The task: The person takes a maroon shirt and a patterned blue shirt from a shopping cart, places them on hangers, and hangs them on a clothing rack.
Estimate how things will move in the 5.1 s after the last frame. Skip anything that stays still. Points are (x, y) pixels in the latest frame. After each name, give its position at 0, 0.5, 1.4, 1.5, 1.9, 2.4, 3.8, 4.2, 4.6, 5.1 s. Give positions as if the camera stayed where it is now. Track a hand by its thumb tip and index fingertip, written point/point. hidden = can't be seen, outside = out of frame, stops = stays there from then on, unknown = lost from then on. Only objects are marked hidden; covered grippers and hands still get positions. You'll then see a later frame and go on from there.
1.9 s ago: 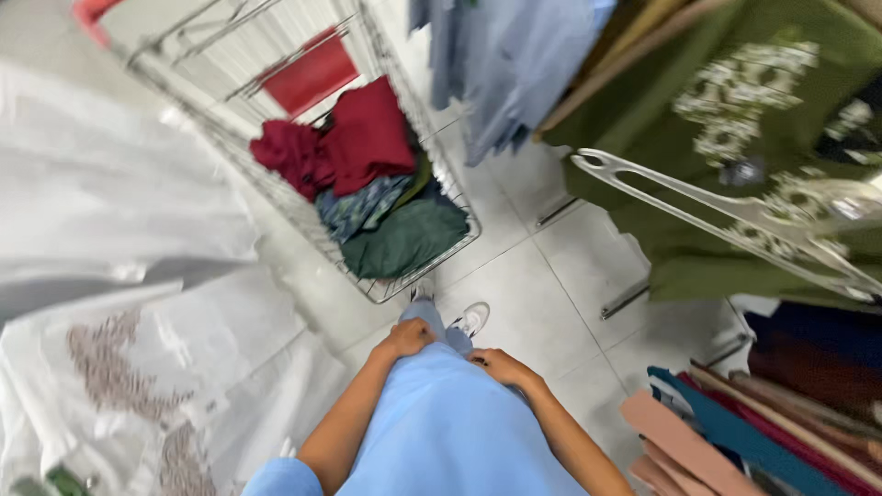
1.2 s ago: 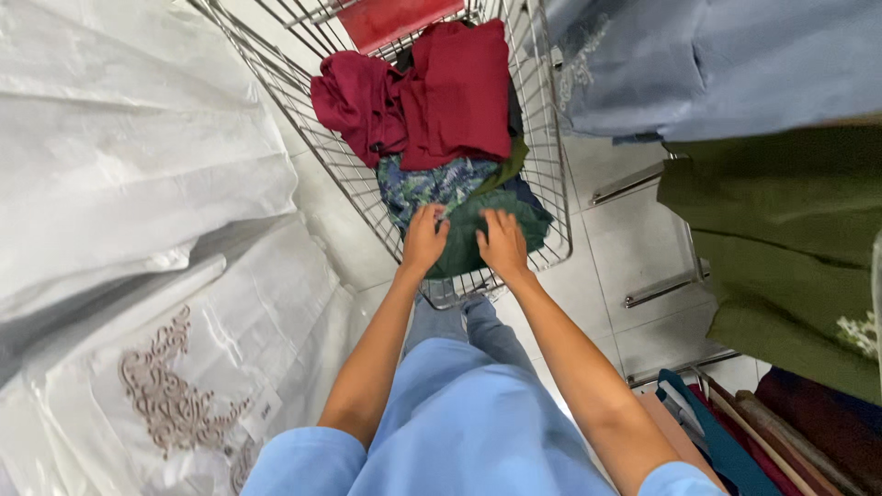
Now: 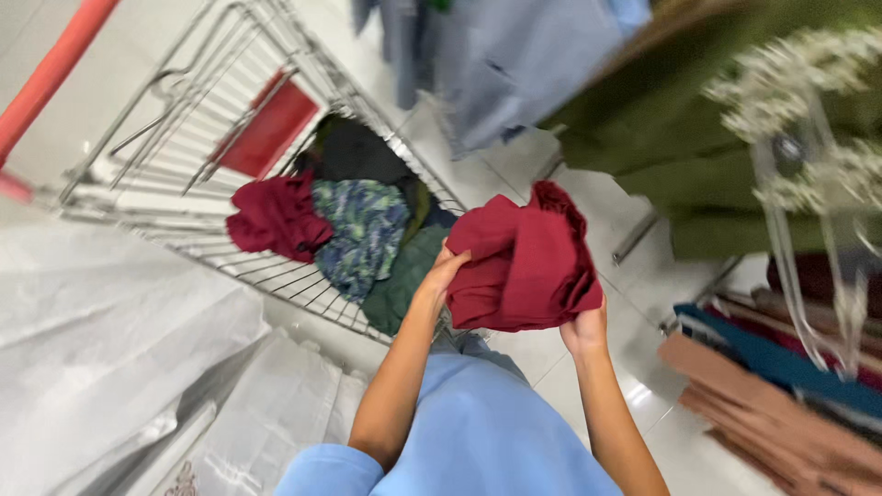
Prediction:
maroon shirt with zigzag trim: (524, 262) (639, 318) (658, 358) (663, 354) (667, 360) (670, 325) (735, 363) (728, 363) (669, 377) (677, 352)
left hand: (479, 250)/(469, 236) (613, 293)/(607, 261) (633, 316)/(615, 295) (618, 313)/(604, 294) (637, 347)/(625, 322) (703, 353)/(697, 335) (733, 389)/(731, 381) (747, 391)/(729, 379) (732, 364)/(731, 356) (638, 272)/(653, 273)
right hand: (561, 281)/(566, 263) (652, 354)/(664, 334) (709, 395)/(724, 385) (707, 390)/(719, 378) (711, 371)/(712, 353) (646, 343)/(678, 320) (754, 344)/(761, 336) (768, 321)/(775, 307) (699, 362)/(727, 353) (799, 367)/(794, 358)

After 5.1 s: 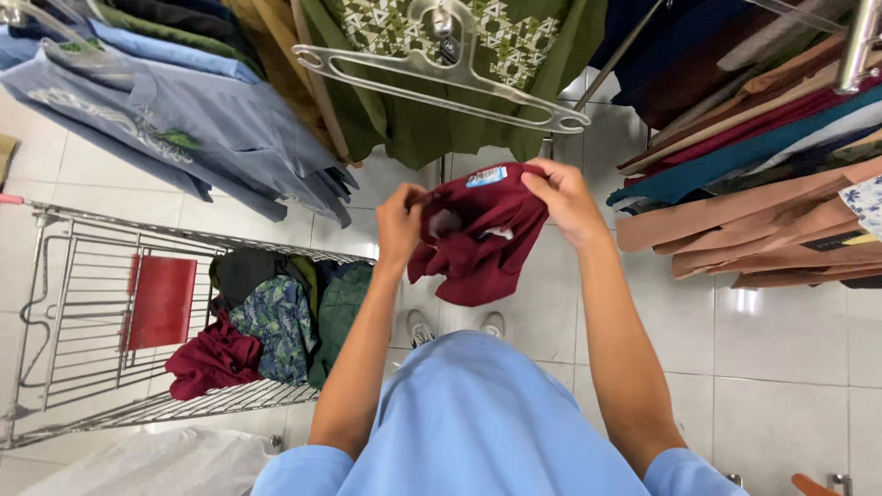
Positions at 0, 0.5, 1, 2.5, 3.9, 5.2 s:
maroon shirt with zigzag trim: (477, 234) (445, 206) (404, 218) (454, 216) (462, 191) (462, 193)
clear plastic hanger: (444, 81) (444, 81) (444, 81) (571, 199) (498, 145) (471, 129)
left hand: (421, 202)/(428, 195) (400, 172)/(398, 177) (404, 144)/(396, 159) (453, 127)/(443, 141) (473, 149)/(475, 136) (420, 135)/(435, 124)
right hand: (519, 176)/(510, 174) (516, 161)/(517, 156) (466, 96)/(483, 53) (604, 200)/(598, 204) (547, 203)/(550, 198) (571, 142)/(577, 139)

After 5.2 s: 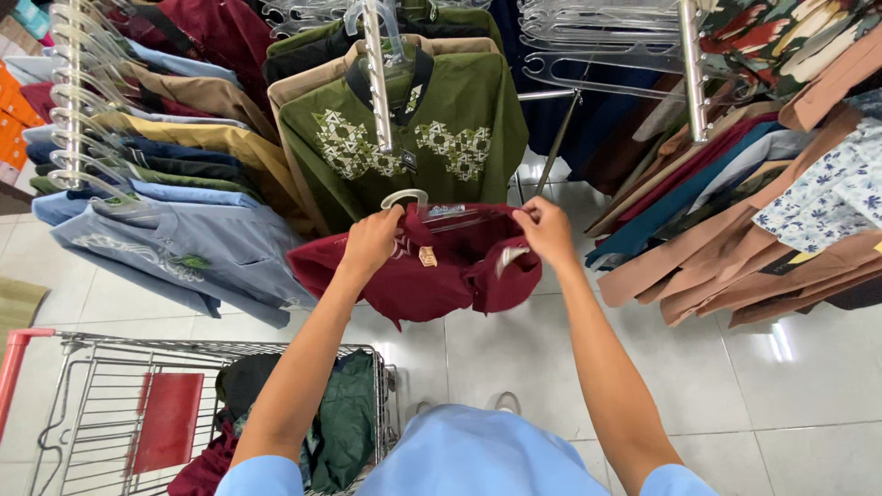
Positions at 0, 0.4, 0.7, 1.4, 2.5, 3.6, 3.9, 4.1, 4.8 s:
maroon shirt with zigzag trim: (427, 269) (448, 249) (452, 254) (449, 251) (389, 228) (430, 233) (428, 233) (424, 229) (421, 231)
clear plastic hanger: (427, 216) (442, 209) (434, 198) (449, 188) (402, 176) stops
left hand: (387, 227)/(397, 217) (425, 228)/(435, 214) (418, 218)/(426, 202) (391, 210)/(377, 204) (333, 197)/(311, 173) (416, 231)/(407, 230) (416, 240)/(409, 238) (414, 248)/(407, 242) (421, 254)/(416, 252)
right hand: (510, 214)/(516, 211) (449, 277)/(438, 256) (489, 224)/(493, 200) (511, 201)/(508, 194) (446, 187)/(447, 145) (423, 239)/(433, 238) (426, 239)/(429, 238) (422, 243)/(425, 238) (429, 256)/(431, 257)

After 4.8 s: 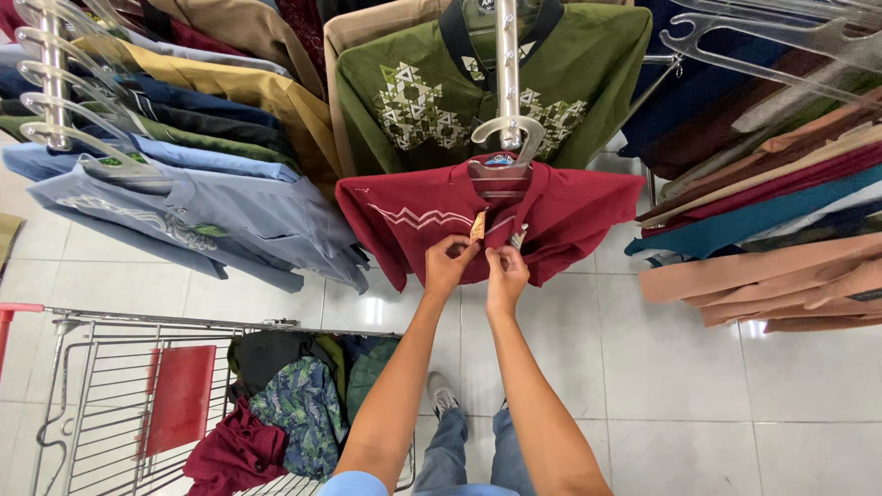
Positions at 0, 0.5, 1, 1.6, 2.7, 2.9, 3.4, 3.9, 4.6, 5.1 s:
left hand: (481, 247)/(475, 243) (479, 245)/(476, 239) (475, 244)/(474, 240) (483, 257)/(479, 245) (460, 238)/(455, 233) (479, 220)/(456, 215) (465, 213)/(468, 208) (470, 231)/(468, 227) (501, 278)/(497, 273) (494, 245)/(491, 239)
right hand: (489, 249)/(492, 250) (491, 245)/(496, 246) (480, 250)/(486, 248) (481, 254)/(497, 242) (509, 225)/(517, 220) (501, 218)/(504, 215) (506, 222)/(517, 220) (483, 246)/(489, 227) (497, 240)/(496, 233) (504, 243)/(499, 236)

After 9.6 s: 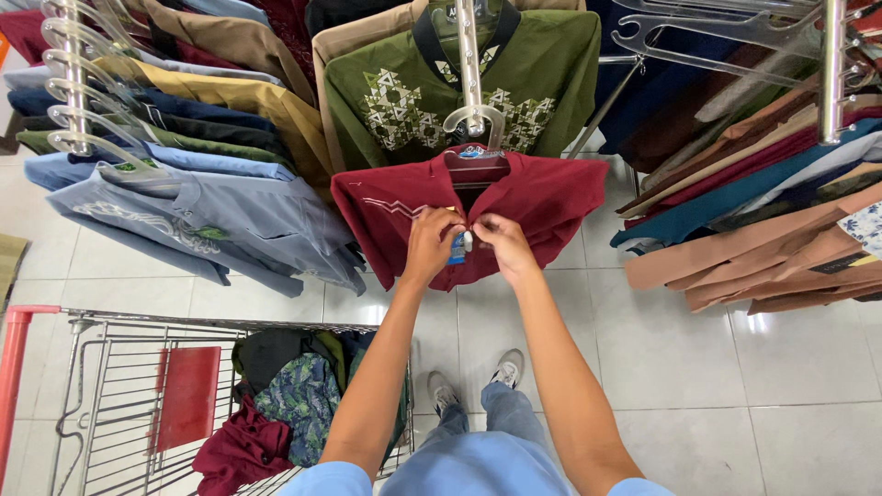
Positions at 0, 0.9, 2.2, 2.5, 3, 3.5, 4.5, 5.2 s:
maroon shirt with zigzag trim: (466, 209) (463, 212) (505, 219) (505, 215) (483, 211) (484, 208) (484, 208) (467, 207)
left hand: (466, 225)/(462, 225) (423, 185)/(412, 168) (582, 214)/(597, 205) (576, 211)/(593, 203) (554, 206)/(566, 195) (562, 203)/(580, 194) (346, 197)/(317, 172) (338, 225)/(336, 227)
right hand: (471, 224)/(471, 220) (572, 163)/(564, 151) (625, 241)/(641, 237) (659, 251)/(666, 247) (656, 282)/(659, 264) (659, 276)/(665, 273) (405, 208)/(400, 198) (354, 207)/(358, 206)

